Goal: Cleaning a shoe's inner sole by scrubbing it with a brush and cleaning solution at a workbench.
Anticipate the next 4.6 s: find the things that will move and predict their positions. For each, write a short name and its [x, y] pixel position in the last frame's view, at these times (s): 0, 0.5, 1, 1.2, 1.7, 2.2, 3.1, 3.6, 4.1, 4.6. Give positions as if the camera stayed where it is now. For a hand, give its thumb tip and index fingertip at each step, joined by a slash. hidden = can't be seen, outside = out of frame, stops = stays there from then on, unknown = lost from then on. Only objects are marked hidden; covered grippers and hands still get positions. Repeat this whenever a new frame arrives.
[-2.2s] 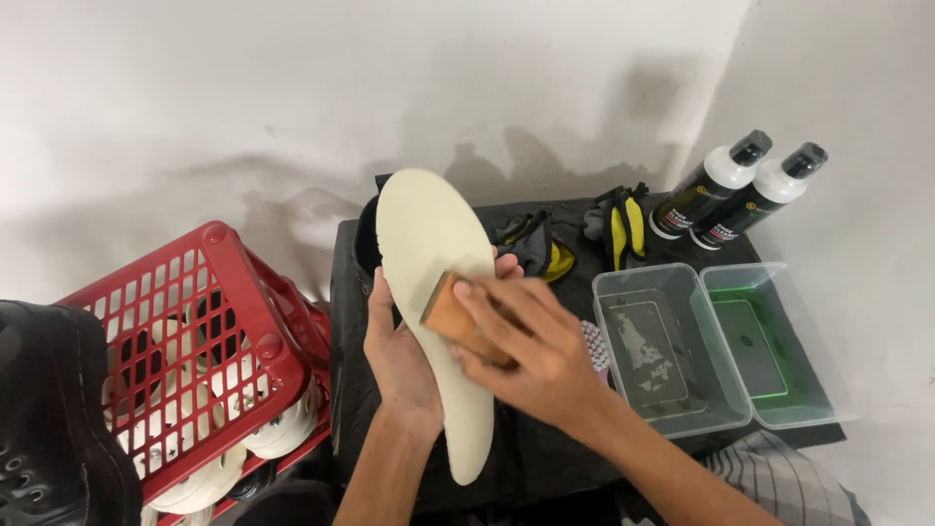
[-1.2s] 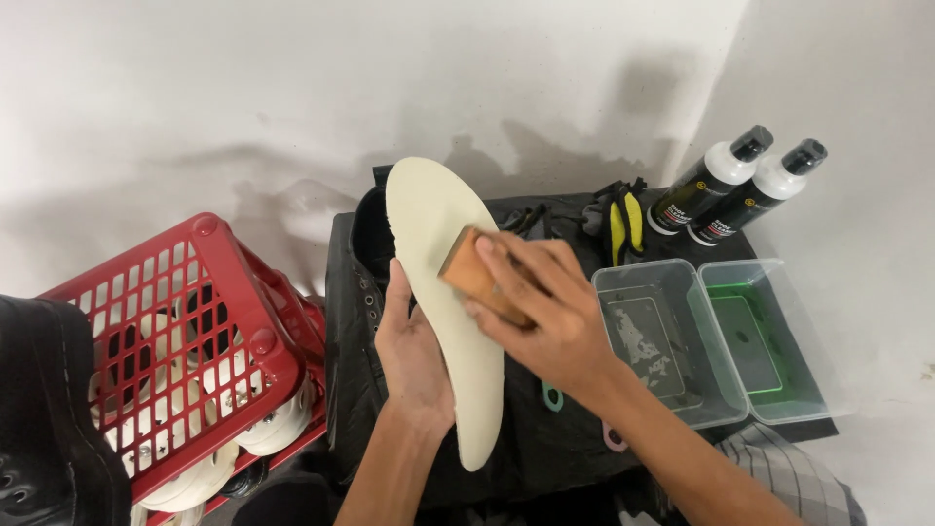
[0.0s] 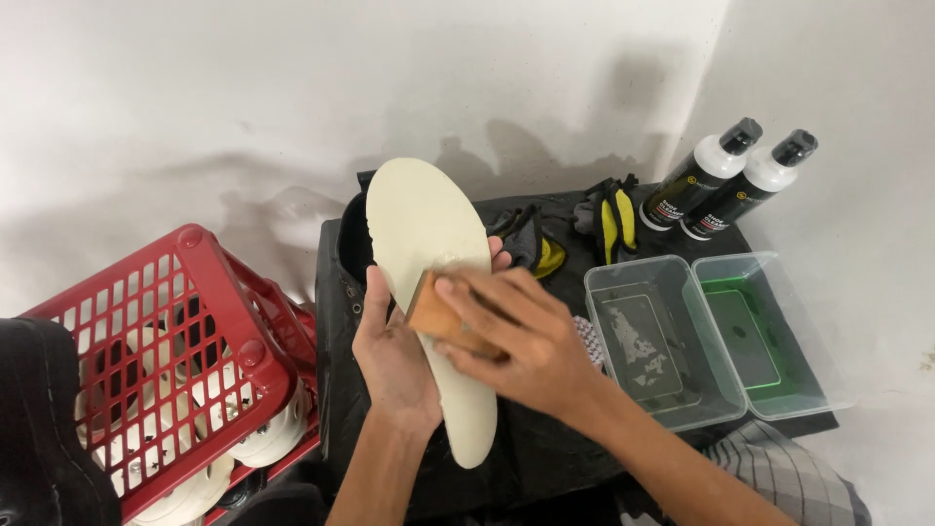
wooden scrubbing brush: [456, 317] [474, 275] [446, 374] [473, 307] [490, 285] [471, 325] [456, 366] [456, 328] [465, 347] [465, 328]
left hand: [370, 262]/[455, 231] [377, 277]/[457, 243] [347, 264]/[449, 224] [401, 270]/[494, 246] [408, 269]/[483, 259] [398, 266]/[492, 252] [362, 259]/[466, 236] [375, 262]/[472, 238] [370, 265]/[476, 234] [376, 262]/[467, 230]
right hand: [439, 338]/[437, 290] [453, 290]/[457, 238] [428, 406]/[439, 341] [452, 322]/[466, 277] [467, 302]/[485, 251] [447, 349]/[462, 297] [438, 391]/[439, 335] [437, 344]/[438, 303] [448, 379]/[439, 330] [449, 357]/[447, 307]

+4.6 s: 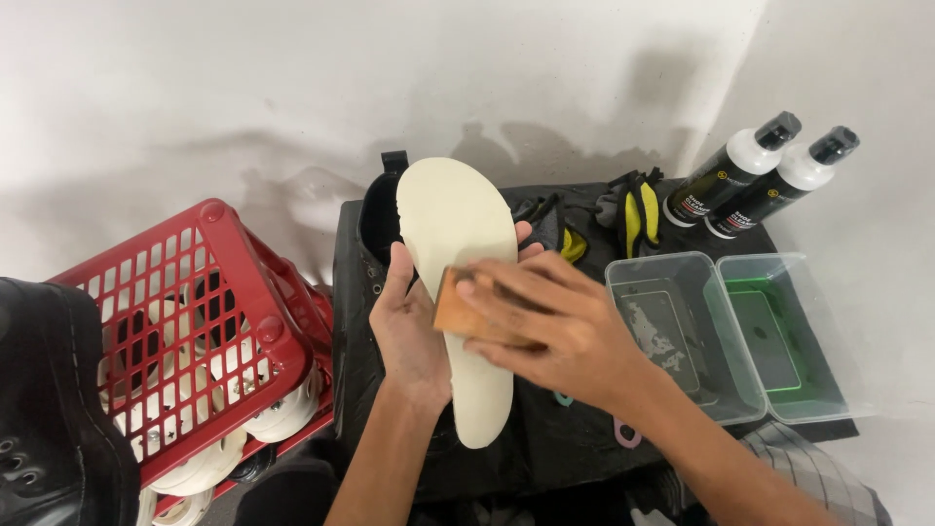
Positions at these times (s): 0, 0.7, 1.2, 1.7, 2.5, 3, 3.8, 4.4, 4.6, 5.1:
cream shoe insole: [465, 288] [466, 268] [448, 265] [448, 270] [445, 278] [463, 279] [445, 286] [453, 293] [437, 278] [466, 287]
wooden scrubbing brush: [486, 310] [512, 267] [566, 269] [811, 318] [768, 322] [651, 245] [470, 316] [484, 253] [460, 299] [484, 239]
left hand: [402, 239]/[493, 212] [397, 249]/[496, 223] [387, 234]/[469, 201] [393, 230]/[467, 206] [391, 235]/[467, 211] [409, 226]/[496, 213] [380, 246]/[481, 226] [384, 248]/[472, 220] [371, 244]/[473, 216] [386, 256]/[480, 235]
right hand: [467, 339]/[471, 288] [481, 287]/[508, 235] [549, 306]/[562, 214] [780, 308]/[817, 291] [737, 318]/[768, 294] [620, 275]/[652, 196] [452, 348]/[450, 286] [464, 272]/[463, 225] [441, 320]/[432, 278] [472, 258]/[466, 212]

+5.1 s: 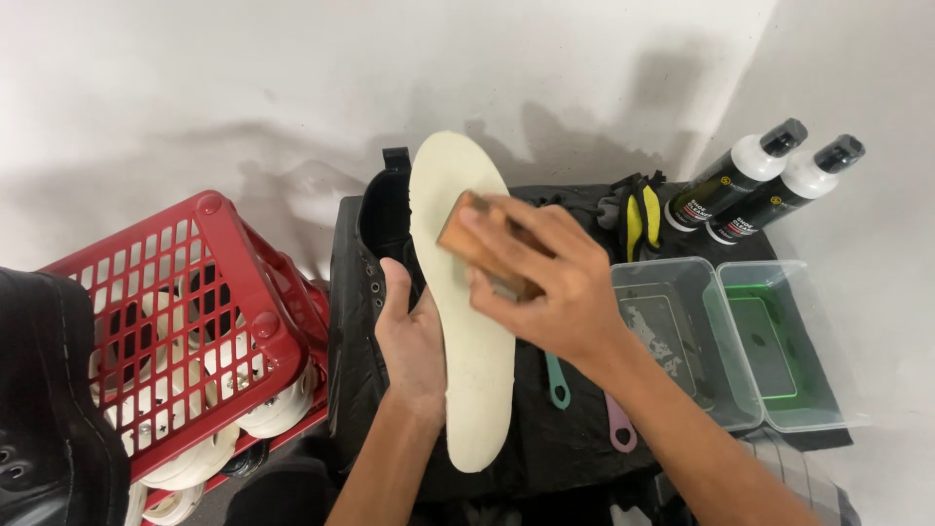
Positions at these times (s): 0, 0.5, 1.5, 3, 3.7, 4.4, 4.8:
cream shoe insole: [467, 292] [465, 308] [447, 309] [423, 298] [417, 302] [420, 292] [428, 293]
wooden scrubbing brush: [488, 245] [512, 233] [454, 320] [496, 333] [498, 347] [482, 328] [454, 374]
left hand: [387, 259]/[483, 239] [419, 262]/[468, 245] [377, 253]/[493, 234] [337, 237]/[459, 214] [319, 243]/[459, 208] [389, 243]/[468, 218] [389, 245]/[479, 217]
right hand: [475, 263]/[472, 218] [509, 247]/[512, 200] [444, 337]/[434, 299] [484, 375]/[457, 297] [500, 351]/[465, 290] [472, 355]/[467, 281] [441, 402]/[435, 335]

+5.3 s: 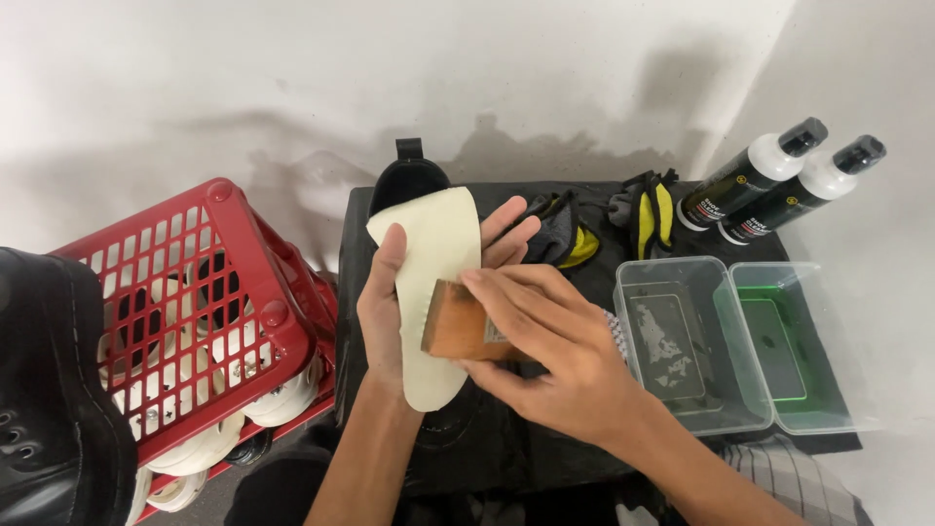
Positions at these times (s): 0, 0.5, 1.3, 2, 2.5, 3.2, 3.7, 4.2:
cream shoe insole: [437, 278] [420, 273] [398, 265] [406, 253] [474, 234] [441, 288] [478, 312] [463, 314]
wooden scrubbing brush: [473, 324] [440, 406] [435, 418] [452, 381] [524, 259] [471, 315] [503, 289] [469, 274]
left hand: [397, 228]/[516, 208] [383, 225]/[470, 184] [348, 226]/[421, 179] [360, 228]/[443, 180] [455, 255]/[520, 225] [401, 263]/[416, 273] [438, 262]/[474, 266] [399, 245]/[512, 223]
right hand: [452, 347]/[470, 278] [432, 408]/[420, 365] [416, 451]/[417, 381] [422, 416]/[451, 343] [485, 286]/[541, 214] [437, 338]/[463, 266] [498, 311]/[493, 254] [468, 313]/[453, 252]

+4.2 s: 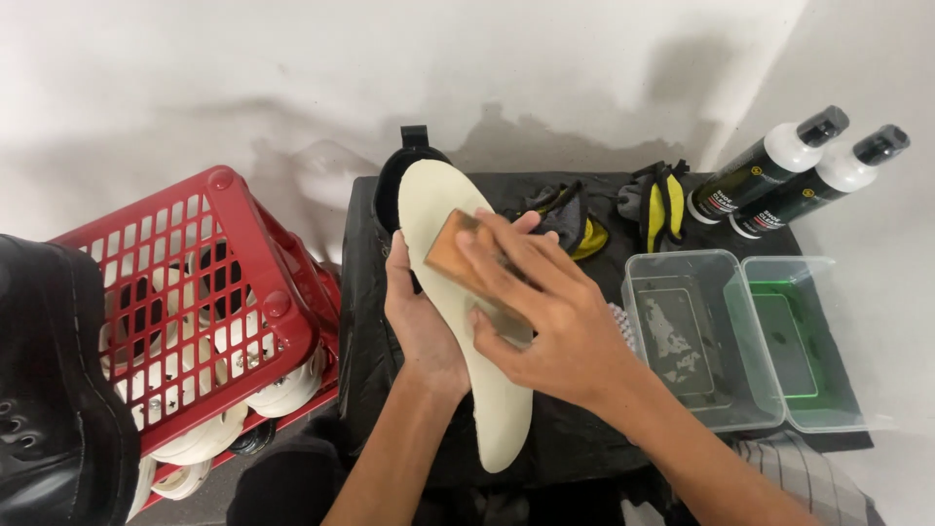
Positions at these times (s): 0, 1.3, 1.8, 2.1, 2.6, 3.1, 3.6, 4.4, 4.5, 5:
cream shoe insole: [470, 304] [497, 313] [503, 310] [507, 308] [503, 313] [507, 315] [507, 314] [470, 307] [469, 310] [459, 296]
wooden scrubbing brush: [476, 263] [503, 214] [523, 199] [524, 195] [517, 199] [520, 208] [524, 207] [490, 275] [500, 251] [494, 287]
left hand: [405, 232]/[521, 210] [437, 243]/[512, 231] [444, 243]/[515, 234] [448, 243]/[513, 229] [452, 244]/[528, 233] [466, 243]/[544, 242] [467, 245]/[544, 251] [409, 230]/[505, 211] [399, 227]/[491, 222] [376, 220]/[502, 203]
right hand: [474, 303]/[461, 239] [506, 263]/[501, 201] [521, 240]/[522, 172] [521, 231]/[522, 168] [516, 232]/[515, 174] [513, 245]/[512, 191] [517, 241]/[514, 188] [497, 323]/[479, 245] [498, 301]/[496, 216] [493, 332]/[485, 253]

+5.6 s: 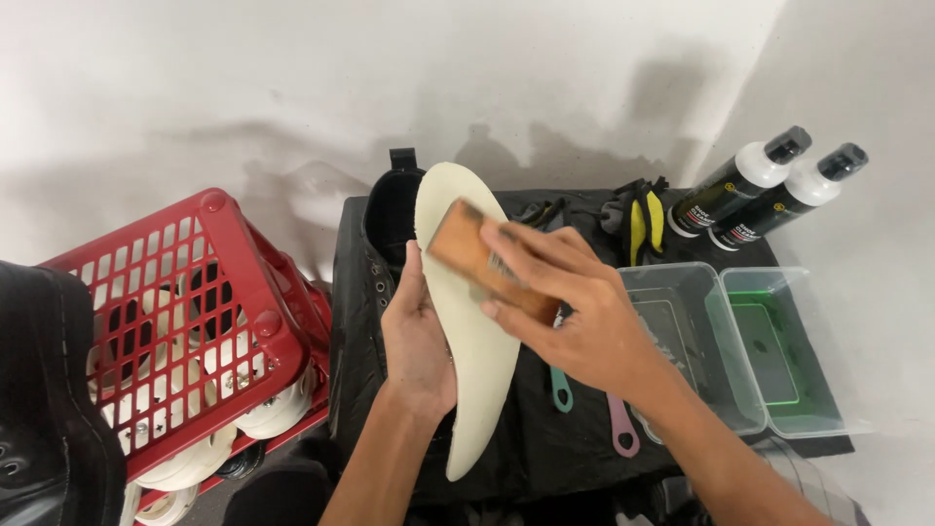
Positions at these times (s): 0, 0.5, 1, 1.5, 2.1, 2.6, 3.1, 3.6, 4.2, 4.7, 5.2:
cream shoe insole: [472, 308] [449, 313] [416, 302] [411, 316] [436, 308] [415, 295] [408, 294] [396, 290] [392, 289] [462, 269] [464, 298]
wooden scrubbing brush: [491, 264] [474, 334] [480, 327] [473, 341] [488, 311] [442, 403] [449, 388] [435, 418] [408, 457] [468, 333] [469, 324]
left hand: [414, 244]/[489, 229] [382, 235]/[491, 229] [324, 236]/[410, 194] [295, 246]/[415, 203] [387, 242]/[494, 225] [356, 240]/[435, 208] [348, 239]/[432, 194] [336, 242]/[419, 187] [330, 244]/[413, 188] [372, 243]/[480, 259] [420, 260]/[449, 250]
right hand: [488, 308]/[492, 232] [478, 375]/[456, 295] [486, 361]/[473, 280] [475, 380]/[449, 302] [483, 345]/[488, 260] [461, 412]/[428, 356] [460, 396]/[439, 340] [441, 405]/[425, 376] [416, 444]/[403, 410] [466, 367]/[484, 290] [452, 362]/[475, 283]

